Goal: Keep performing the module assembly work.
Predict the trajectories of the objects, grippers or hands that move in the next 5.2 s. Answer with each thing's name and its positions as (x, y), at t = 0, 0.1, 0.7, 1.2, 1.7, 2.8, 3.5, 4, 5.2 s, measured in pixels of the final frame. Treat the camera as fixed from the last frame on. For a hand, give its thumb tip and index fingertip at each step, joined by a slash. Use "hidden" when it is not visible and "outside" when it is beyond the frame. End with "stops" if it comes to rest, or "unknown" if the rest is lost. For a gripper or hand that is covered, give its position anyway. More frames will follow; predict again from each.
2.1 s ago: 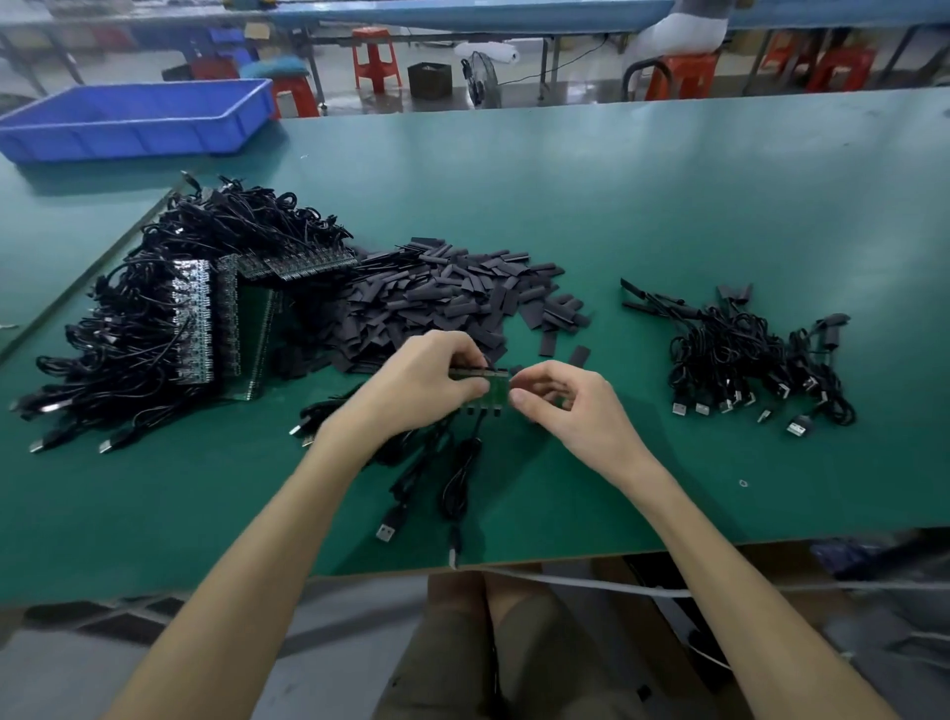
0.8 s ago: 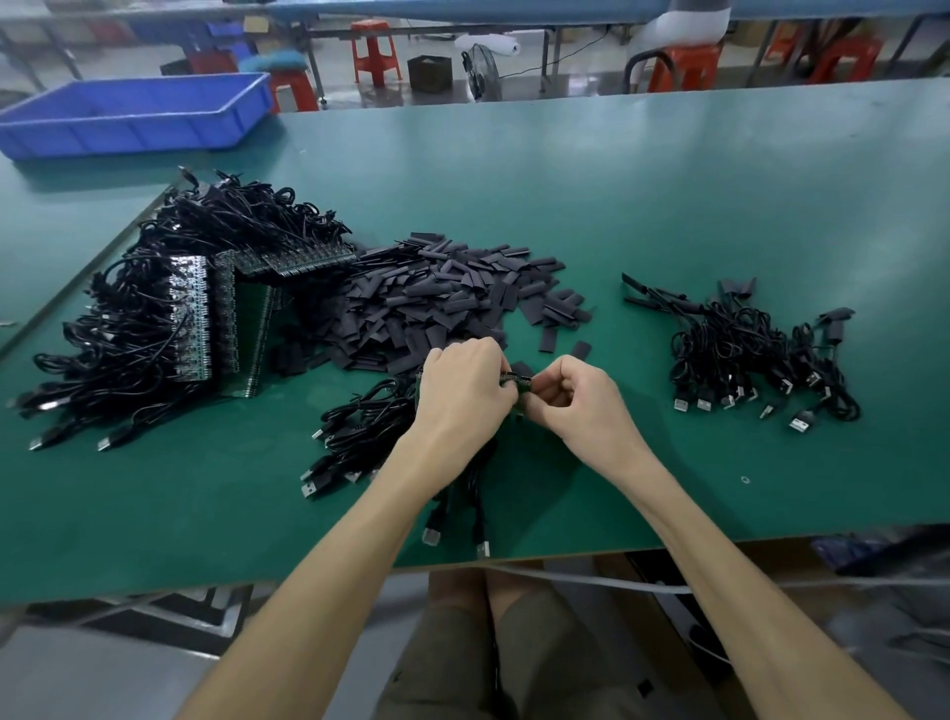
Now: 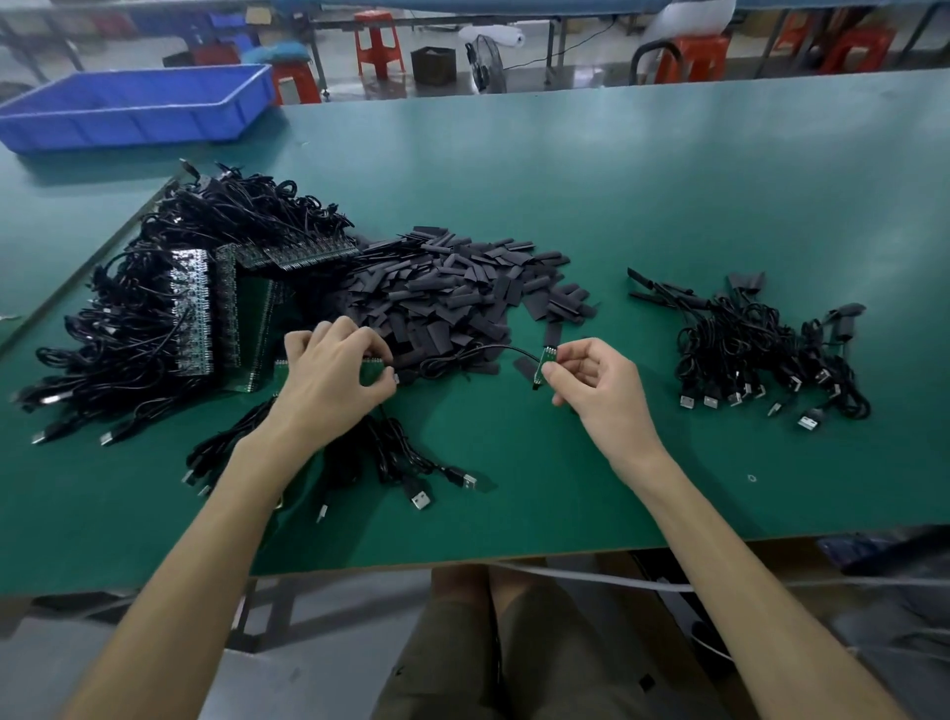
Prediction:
black USB cable with small green board: (537, 364) (536, 362) (551, 350) (531, 345) (518, 349) (500, 359) (504, 371) (506, 373) (500, 380)
flat black sleeve: (525, 368) (525, 368) (525, 368) (525, 368) (526, 377) (554, 368) (556, 368) (554, 373) (536, 386)
left hand: (391, 367)/(387, 359) (387, 368)/(385, 359) (562, 370)/(557, 346) (521, 353)/(527, 352) (499, 352)/(508, 357) (485, 362)/(494, 363) (487, 370)/(498, 374) stops
right hand: (545, 366)/(553, 363) (547, 364)/(553, 361) (564, 357)/(566, 350) (553, 357)/(558, 345) (538, 380)/(535, 376) (543, 369)/(531, 361) (543, 373)/(537, 352) (541, 378)/(535, 360) (528, 394)/(514, 375)

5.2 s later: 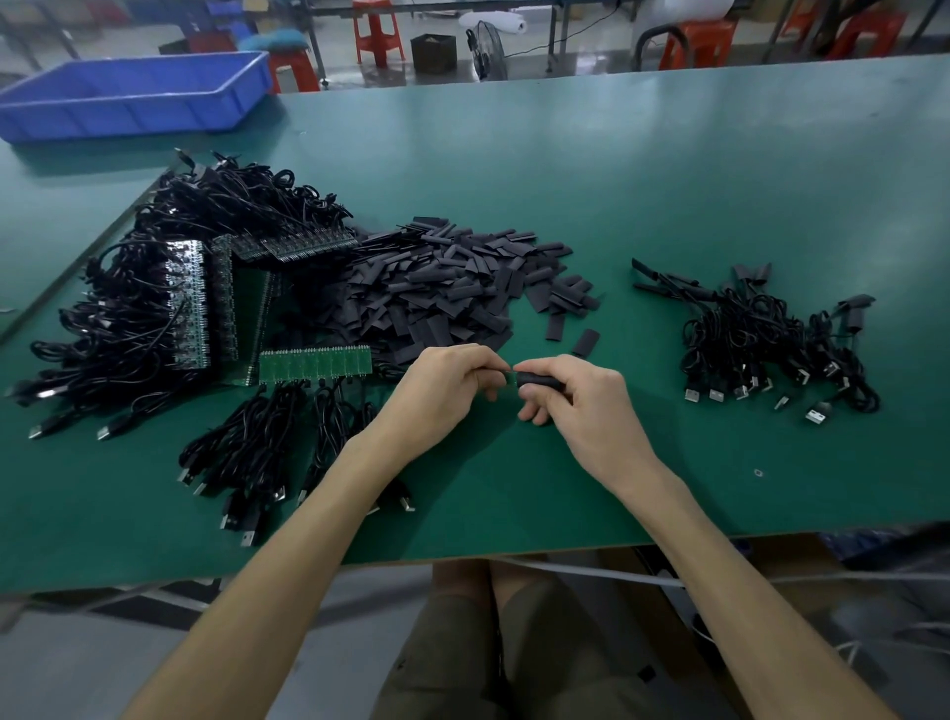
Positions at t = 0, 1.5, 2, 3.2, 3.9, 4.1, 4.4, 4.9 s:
flat black sleeve: (540, 382) (529, 380) (522, 382) (520, 370) stops
left hand: (487, 369)/(505, 372) (505, 376)/(512, 370) (505, 377)/(508, 378) (501, 366)/(497, 373) stops
right hand: (531, 389)/(517, 370) (523, 386)/(526, 370) (517, 388)/(524, 373) (531, 380)/(536, 363) (525, 384)/(531, 371) stops

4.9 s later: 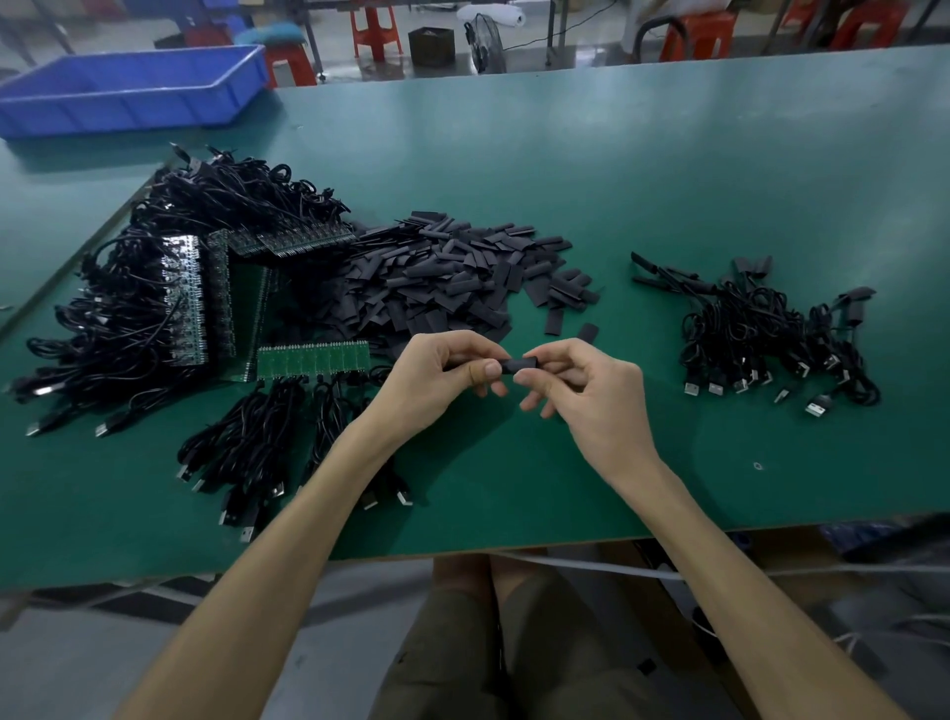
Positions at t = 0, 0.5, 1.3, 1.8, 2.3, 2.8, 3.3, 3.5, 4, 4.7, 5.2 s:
flat black sleeve: (518, 365) (516, 372) (519, 364) (518, 349) (532, 372) (532, 380) (533, 381) (532, 382) (525, 368) (525, 376) (523, 376)
right hand: (517, 373)/(527, 361) (516, 377)/(527, 371) (525, 375)/(527, 357) (533, 366)/(536, 329) (515, 380)/(517, 342) (518, 388)/(517, 377) (518, 390)/(519, 382) (518, 390)/(521, 384) (529, 366)/(526, 372) (529, 374)/(527, 381) (526, 375)/(522, 382)

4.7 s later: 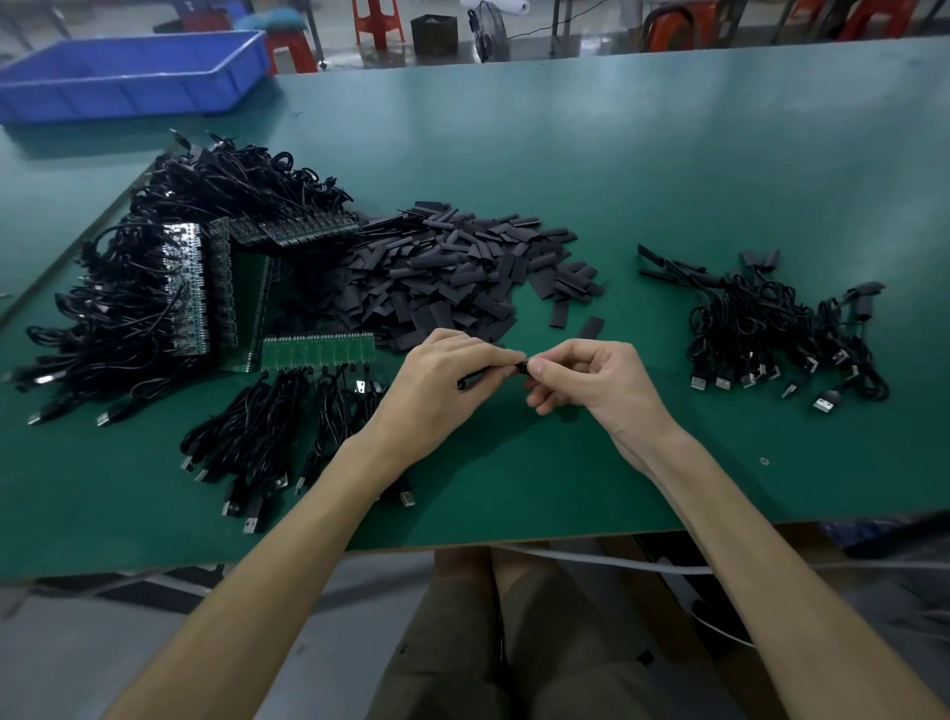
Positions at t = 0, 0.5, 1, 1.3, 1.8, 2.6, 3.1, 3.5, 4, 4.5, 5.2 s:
flat black sleeve: (527, 367) (525, 367) (525, 369) (539, 366) (535, 378) (534, 377) (534, 378) (540, 366) (547, 365) (540, 356) (536, 367)
left hand: (505, 369)/(515, 354) (505, 370)/(512, 356) (507, 370)/(514, 362) (502, 363)/(509, 358) (502, 370)/(508, 364) (506, 368)/(509, 371) (505, 374)/(509, 376) (508, 367)/(508, 369) (511, 365)/(508, 362) (509, 363)/(506, 362) (504, 375)/(506, 376)
right hand: (531, 365)/(529, 372) (528, 366)/(524, 373) (525, 362)/(523, 373) (518, 377)/(528, 371) (517, 384)/(524, 381) (516, 379)/(531, 372) (516, 383)/(530, 380) (516, 382)/(525, 368) (524, 372)/(528, 360) (524, 370)/(530, 348) (520, 383)/(525, 363)

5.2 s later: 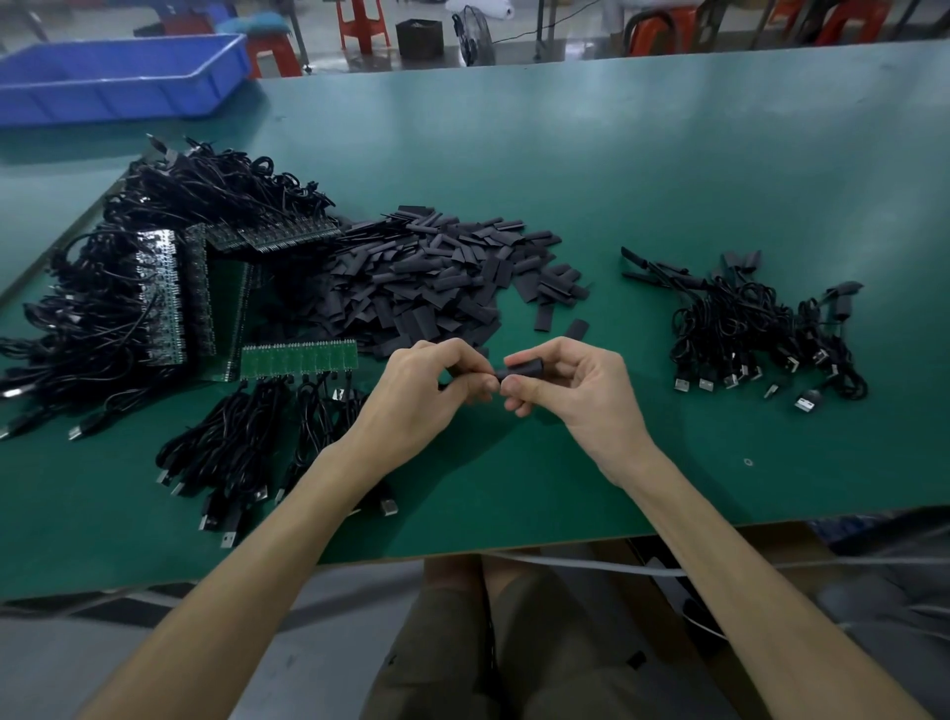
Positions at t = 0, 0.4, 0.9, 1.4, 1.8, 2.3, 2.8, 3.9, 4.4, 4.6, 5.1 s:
left hand: (491, 379)/(493, 380) (493, 373)/(494, 363) (485, 376)/(488, 366) (488, 374)/(486, 367) (489, 378)/(490, 371) (494, 370)/(497, 373) (490, 371)/(488, 381) (486, 370)/(486, 379) (486, 370)/(489, 384) (486, 371)/(490, 390) (467, 377)/(486, 390)
right hand: (507, 386)/(512, 366) (516, 367)/(519, 356) (509, 383)/(512, 368) (508, 383)/(497, 366) (516, 379)/(507, 359) (516, 375)/(510, 354) (509, 389)/(501, 359) (507, 382)/(503, 359) (508, 378)/(519, 361) (506, 384)/(515, 366) (501, 389)/(509, 370)

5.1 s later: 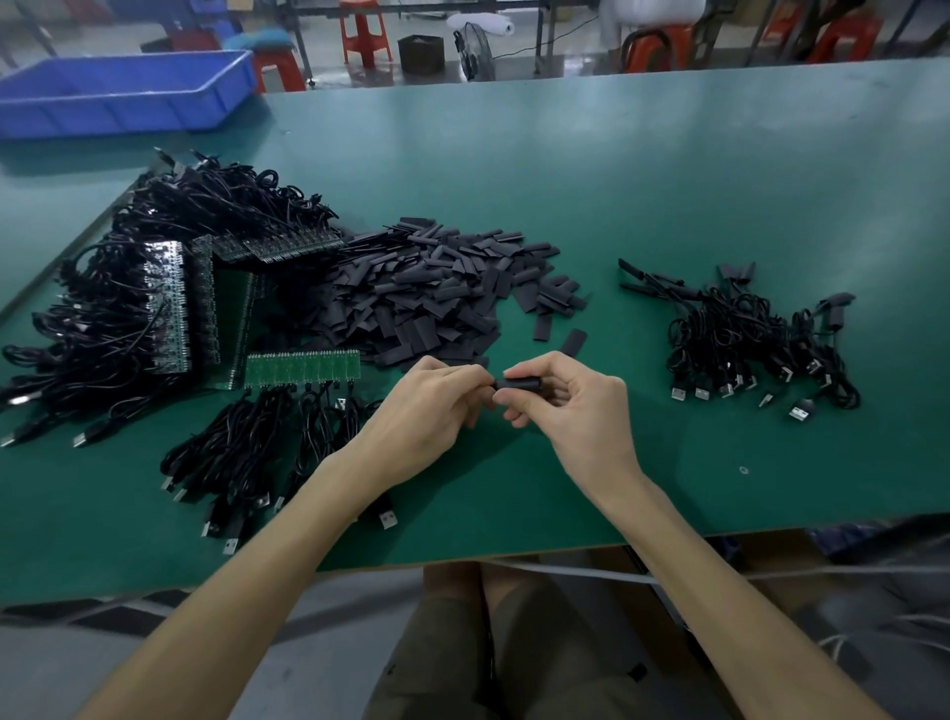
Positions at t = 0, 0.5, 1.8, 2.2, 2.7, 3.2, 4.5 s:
green circuit board strip with black cables: (303, 370) (303, 370) (303, 370) (303, 370) (303, 370) (303, 370) (456, 389)
black USB cable with small green board: (490, 384) (486, 381) (647, 299) (659, 323) (668, 322) stops
flat black sleeve: (520, 384) (509, 378) (579, 261) (605, 276) (611, 279) (619, 283) (619, 283)
left hand: (466, 385)/(485, 399) (488, 381)/(482, 393) (648, 275)/(618, 297) (648, 325)/(644, 319) (645, 317)/(656, 314) (372, 336)/(356, 331) (506, 369)/(493, 371)
right hand: (499, 397)/(507, 379) (529, 365)/(513, 370) (539, 395)/(535, 399) (532, 401)/(531, 412) (528, 404)/(523, 411) (507, 367)/(500, 381) (507, 383)/(507, 387)

